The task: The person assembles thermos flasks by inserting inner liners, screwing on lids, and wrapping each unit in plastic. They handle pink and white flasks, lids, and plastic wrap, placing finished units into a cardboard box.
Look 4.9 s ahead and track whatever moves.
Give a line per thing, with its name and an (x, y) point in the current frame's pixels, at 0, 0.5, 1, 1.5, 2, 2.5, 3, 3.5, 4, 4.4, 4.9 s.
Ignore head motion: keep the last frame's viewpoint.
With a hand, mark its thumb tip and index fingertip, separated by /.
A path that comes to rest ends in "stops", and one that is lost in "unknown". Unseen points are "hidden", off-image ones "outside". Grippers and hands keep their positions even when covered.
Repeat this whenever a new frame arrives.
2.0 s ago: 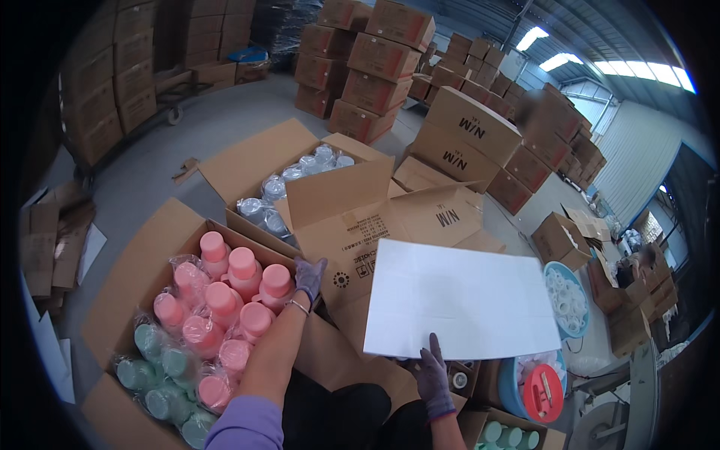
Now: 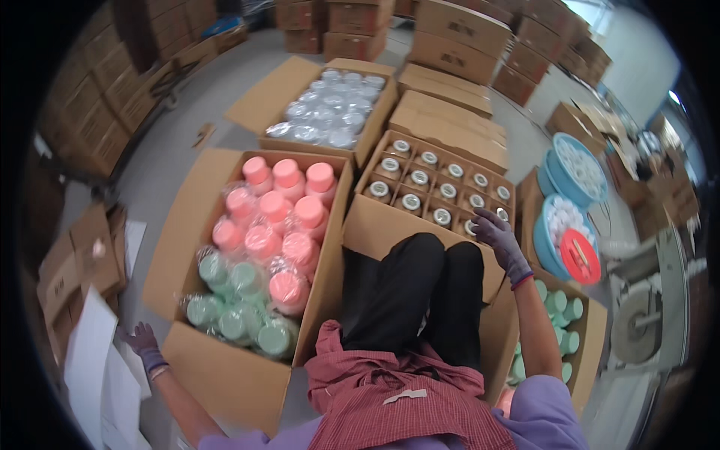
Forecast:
red round tray with tools: (581, 255) (581, 255) (581, 255) (581, 255) (581, 255) (581, 255) (592, 279) (516, 214) (487, 207) stops
pink cup cap: (273, 206) (273, 206) (273, 206) (273, 206) (273, 206) (273, 206) (273, 206) (273, 206) (284, 216) (303, 129) (489, 212)
left hand: (117, 328)/(126, 326) (369, 229)/(372, 207) (371, 238)/(371, 219) (367, 243)/(363, 221) (356, 325)/(354, 315) (357, 326)/(357, 325) (359, 262)/(357, 259) (297, 222)/(296, 216) (283, 223)/(274, 196) (314, 149)/(284, 118) (279, 225)/(271, 206)
right hand: (480, 220)/(474, 211) (498, 264)/(517, 270) (513, 245)/(519, 240) (511, 228)/(515, 231) (515, 236)/(511, 223) (501, 240)/(504, 223) (578, 300)/(583, 292) (513, 246)/(514, 236) (476, 233)/(476, 221) (404, 197)/(405, 169) (489, 227)/(488, 226)

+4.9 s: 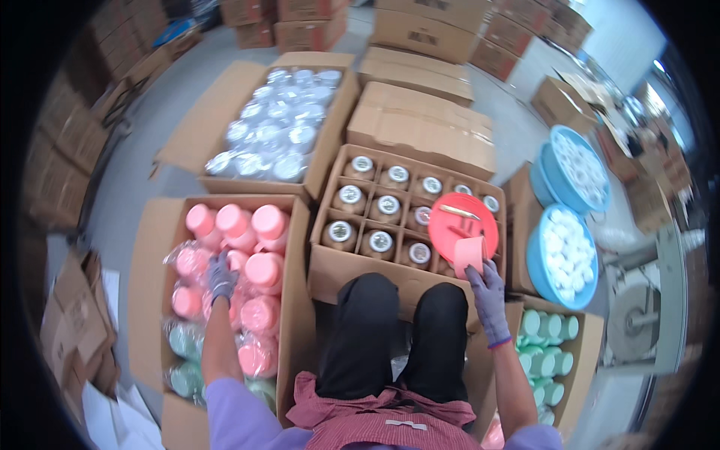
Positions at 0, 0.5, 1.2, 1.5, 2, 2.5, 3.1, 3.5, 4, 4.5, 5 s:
pink thermos body: (233, 268) (270, 245) (438, 373) (437, 370) (428, 369) (428, 369) (428, 369) (428, 369) (428, 369) (429, 373) (430, 385)
pink screw base with black plug: hidden (334, 203) (453, 331) (455, 325) (452, 327) (344, 210) (345, 200) (385, 187) (369, 275) (449, 321) (449, 333)
silver glass liner: (378, 244) (378, 244) (378, 244) (378, 244) (378, 244) (378, 244) (402, 233) (465, 247) (445, 330) hidden hidden
left hand: (236, 268)/(224, 248) (196, 306)/(166, 264) (402, 300)/(411, 284) (413, 312)/(426, 294) (436, 355)/(434, 289) (332, 213)/(332, 208) (334, 212)/(351, 206) (404, 197)/(439, 189) (346, 273)/(374, 271) (431, 342)/(440, 313) (442, 365)/(451, 336)
right hand: (469, 269)/(467, 264) (427, 221)/(414, 210) (482, 341)/(482, 308) (471, 371)/(465, 326) (477, 352)/(457, 313) (405, 255)/(403, 236) (410, 250)/(415, 218) (440, 355)/(445, 296) (447, 346)/(433, 314) (482, 305)/(465, 293) (453, 322)/(438, 304)

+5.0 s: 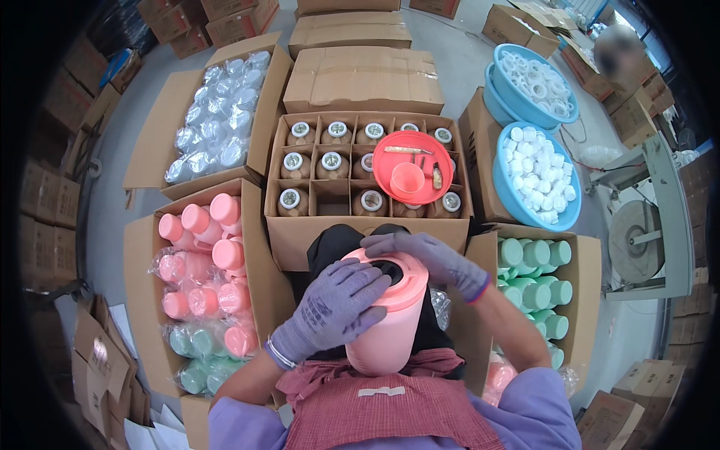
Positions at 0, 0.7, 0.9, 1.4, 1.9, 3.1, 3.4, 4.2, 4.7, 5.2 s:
pink cup cap: (407, 180) (407, 180) (407, 180) (407, 180) (407, 180) (407, 180) (407, 180) (407, 180) (407, 180) (377, 160)
pink thermos body: (385, 335) (386, 338) (404, 330) (404, 335) (427, 310) (370, 332) (372, 331) (311, 216) (285, 225) (287, 221)
pink screw base with black plug: (386, 276) (389, 285) (391, 288) (445, 312) (490, 294) (389, 278) (394, 293) hidden hidden hidden
white stopper: hidden hidden hidden hidden hidden hidden hidden (414, 215) (369, 191) (379, 197)
left hand: (384, 312)/(385, 278) (348, 279)/(364, 264) (391, 330)/(400, 299) (400, 304)/(409, 283) (389, 318)/(397, 299) (353, 319)/(345, 290) (359, 328)/(357, 294) (270, 245)/(280, 252) (262, 262)/(280, 256) (265, 259)/(284, 253)
right hand: (389, 263)/(369, 247) (378, 262)/(364, 247) (356, 251)/(351, 245) (450, 348)/(442, 292) (479, 261)/(458, 255) (385, 279)/(385, 266) (403, 299)/(410, 288) (431, 217)/(431, 181) (387, 184)/(388, 167) (392, 191)/(407, 166)

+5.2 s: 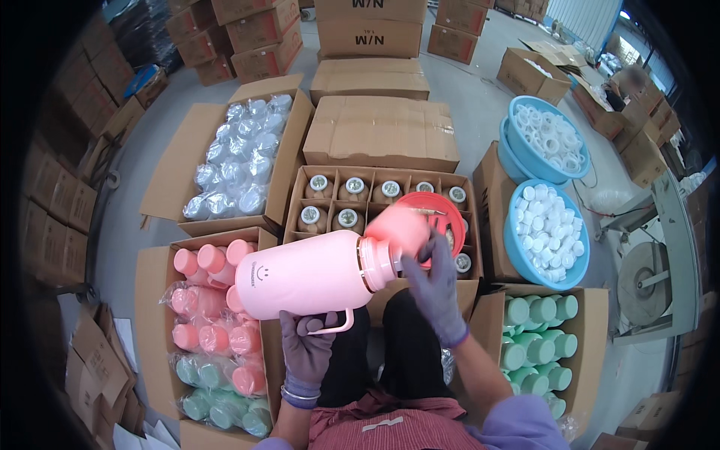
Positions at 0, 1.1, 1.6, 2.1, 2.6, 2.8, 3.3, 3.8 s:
pink cup cap: (397, 231) (404, 241) (387, 327) (391, 319) (386, 319) stops
pink thermos body: (306, 276) (373, 333) (380, 374) (378, 369) (374, 373) stops
cardboard box of white flasks: (240, 160) (240, 160) (240, 158) (239, 182) (229, 253) (226, 272) (219, 272) (219, 272)
clear plastic bag: hidden (223, 207) (223, 207) (223, 207) (223, 207) (223, 207) (196, 343) (323, 191)
left hand: (282, 311)/(301, 308) (343, 340)/(352, 319) (279, 212)/(268, 205) (275, 251)/(268, 250) (269, 351)/(262, 353) (268, 375)/(262, 378) (205, 332)/(210, 333) (226, 214)/(239, 191)
right hand: (410, 260)/(426, 236) (403, 218)/(380, 231) (383, 300)/(369, 306) (395, 278)/(382, 290) (392, 276)/(381, 285) (394, 274)/(384, 281) (307, 277)/(307, 276) (360, 137)/(339, 145)

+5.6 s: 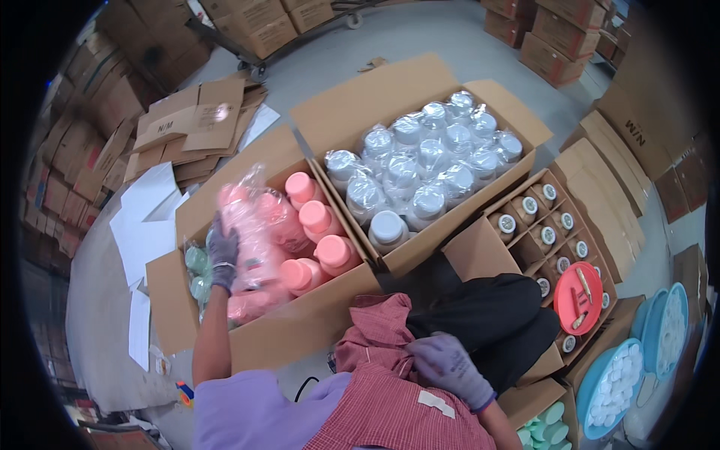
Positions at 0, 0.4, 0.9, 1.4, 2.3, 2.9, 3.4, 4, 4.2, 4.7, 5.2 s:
pink cup cap: (233, 198) (252, 193) (252, 193) hidden hidden hidden hidden hidden hidden hidden hidden
pink thermos body: (253, 247) (230, 246) stops
silver glass liner: (504, 226) (504, 226) (504, 226) (504, 226) (504, 226) (504, 226) (504, 226) (504, 226) (504, 226) (499, 228) (598, 256)
clear plastic bag: (251, 231) (229, 243) stops
white thermos body: (389, 238) (389, 238) (415, 205) (571, 298) (494, 361) (485, 357) stops
grey cup cap: (386, 227) (386, 227) (403, 194) (500, 368) (576, 316) stops
grey screw base with black plug: hidden hidden hidden (622, 247) (556, 331) (556, 334) (556, 334) (563, 305) (547, 242) (490, 196) (568, 201)
left hand: (244, 232)/(233, 211) (340, 227)/(338, 213) (397, 215)/(424, 174) (498, 380)/(524, 394) (546, 312)/(555, 312) (529, 305)/(545, 303) (518, 271)/(539, 262) (554, 313)/(561, 294) (541, 233)/(539, 235) (483, 198)/(474, 184) (576, 227)/(587, 231)
right hand: (420, 361)/(415, 347) (475, 327)/(474, 315) (489, 283)/(496, 260) (622, 286)/(599, 262) (539, 366)/(547, 347) (556, 357)/(578, 333) (564, 360)/(585, 335) (600, 304)/(564, 296) (551, 260)/(573, 236) (492, 237)/(497, 220) (546, 308)/(589, 263)

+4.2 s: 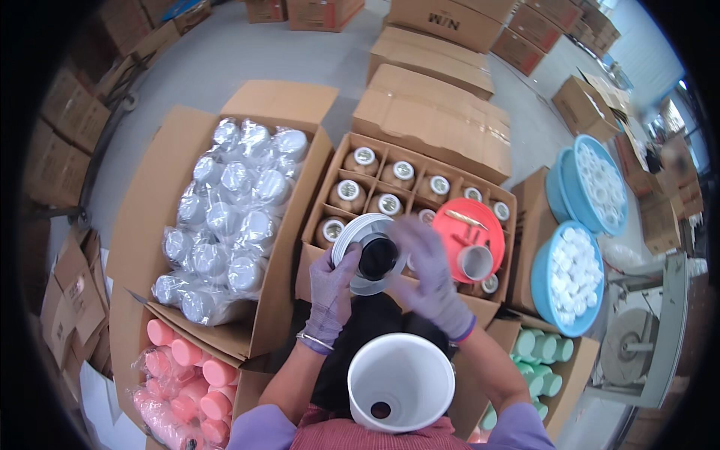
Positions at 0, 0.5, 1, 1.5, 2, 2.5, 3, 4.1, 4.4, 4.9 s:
silver glass liner: (331, 232) (337, 232) (437, 260) (419, 367) hidden hidden hidden hidden hidden hidden
white thermos body: (401, 382) (401, 382) (401, 382) (401, 382) (397, 389) (392, 391) (425, 398) (432, 368) (431, 378) (355, 407)
grey screw base with black plug: (370, 253) (287, 236) (357, 202) (354, 314) (427, 348) (416, 359) (490, 398) (506, 396) (483, 402) (438, 410)
left hand: (357, 249)/(360, 246) (280, 246)/(267, 232) (388, 228)/(416, 204) (328, 313)/(357, 288) (404, 378)/(420, 338) (383, 341)/(401, 323) (398, 417)/(404, 388) (424, 389)/(447, 378) (405, 358)/(409, 353) (401, 374)/(408, 375)
right hand: (387, 274)/(396, 229) (337, 244)/(330, 224) (394, 368)/(415, 300) (427, 379)/(408, 344) (469, 321)/(455, 310) (444, 367)/(431, 349) (483, 392)/(487, 372) (514, 341)/(483, 341) (507, 392)/(510, 347) (463, 425)/(465, 412)

